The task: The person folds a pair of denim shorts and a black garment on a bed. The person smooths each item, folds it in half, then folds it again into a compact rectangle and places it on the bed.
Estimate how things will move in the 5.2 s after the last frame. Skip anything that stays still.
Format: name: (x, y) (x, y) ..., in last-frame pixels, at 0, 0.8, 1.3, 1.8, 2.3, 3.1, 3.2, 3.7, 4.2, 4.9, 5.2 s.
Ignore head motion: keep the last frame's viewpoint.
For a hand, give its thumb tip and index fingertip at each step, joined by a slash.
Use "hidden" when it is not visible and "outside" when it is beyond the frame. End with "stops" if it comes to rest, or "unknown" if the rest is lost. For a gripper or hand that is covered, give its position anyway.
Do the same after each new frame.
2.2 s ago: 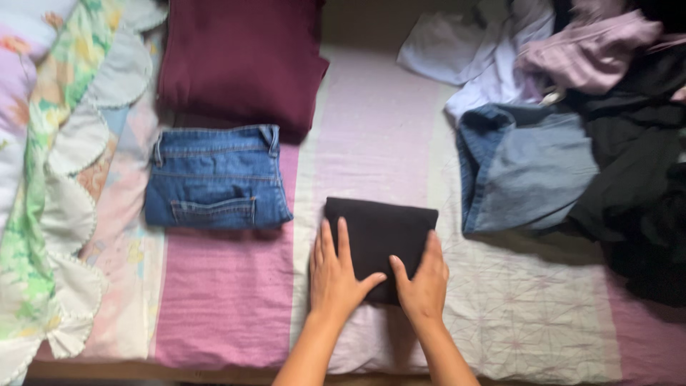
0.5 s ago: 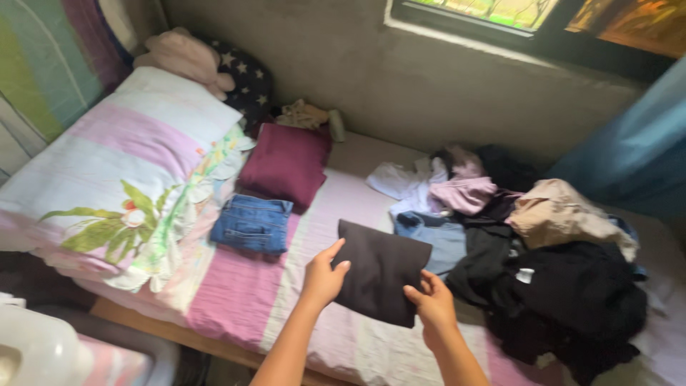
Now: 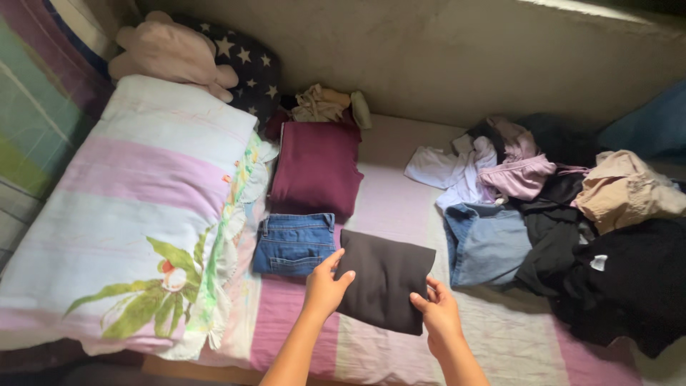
small folded black garment: (384, 281) (376, 237) (384, 191) (382, 173) stops
left hand: (353, 273)/(343, 249) (352, 228)/(347, 211) (366, 191)/(363, 176) (389, 192)/(391, 167) (377, 179)/(371, 161) (355, 207)/(346, 189) (354, 208)/(346, 189) (363, 215)/(354, 195) (425, 236)/(418, 213) (474, 246)/(465, 224) (474, 246)/(460, 227)
right hand: (414, 295)/(422, 276) (402, 248)/(410, 235) (409, 199)/(414, 189) (394, 194)/(397, 173) (402, 200)/(415, 181) (442, 255)/(455, 249) (444, 257)/(457, 250) (455, 268)/(461, 265) (529, 316)/(536, 315) (553, 296)/(566, 294) (533, 274)/(546, 262)

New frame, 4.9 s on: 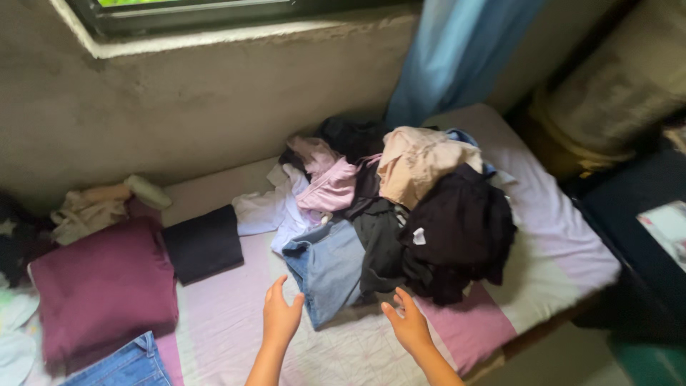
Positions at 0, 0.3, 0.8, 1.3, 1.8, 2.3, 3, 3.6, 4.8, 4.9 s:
black satin pants: (379, 241) (379, 241) (379, 241) (364, 251) (333, 241) (238, 255) (283, 273) (155, 332) (252, 355) (252, 355)
left hand: (301, 293)/(284, 275) (308, 285)/(289, 272) (348, 291)/(336, 258) (352, 244)/(348, 234) (303, 227)/(310, 218) (142, 265)/(141, 247) (284, 330)/(272, 256) (40, 259)/(16, 246) (225, 320)/(212, 288) (219, 324)/(201, 294)
right hand: (385, 304)/(398, 288) (366, 286)/(374, 265) (372, 276)/(368, 251) (328, 317)/(325, 302) (361, 243)/(356, 216) (350, 223)/(353, 226) (305, 264)/(319, 265) (393, 154)/(399, 160) (210, 291)/(209, 286) (239, 296)/(240, 288)

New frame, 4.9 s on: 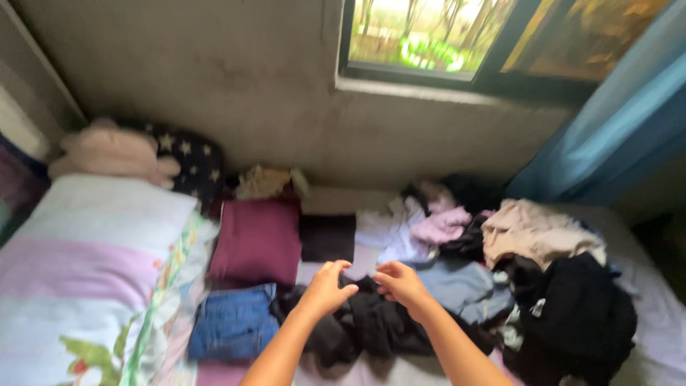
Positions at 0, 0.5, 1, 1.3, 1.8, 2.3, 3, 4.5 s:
black satin pants: (370, 324) (368, 305) (369, 310) (365, 310) (372, 281) (376, 269) (419, 274) (418, 260)
left hand: (355, 289)/(348, 263) (339, 322)/(332, 296) (366, 306)/(342, 293) (348, 304)/(337, 300) (255, 264)/(259, 247) (347, 212)/(353, 200) (337, 246)/(341, 235) (370, 173)/(375, 160)
right hand: (376, 274)/(375, 271) (402, 329)/(416, 310) (416, 327)/(428, 309) (432, 325)/(432, 325) (602, 265)/(596, 261) (488, 229)/(501, 218) (499, 222)/(498, 206) (506, 237)/(500, 222)

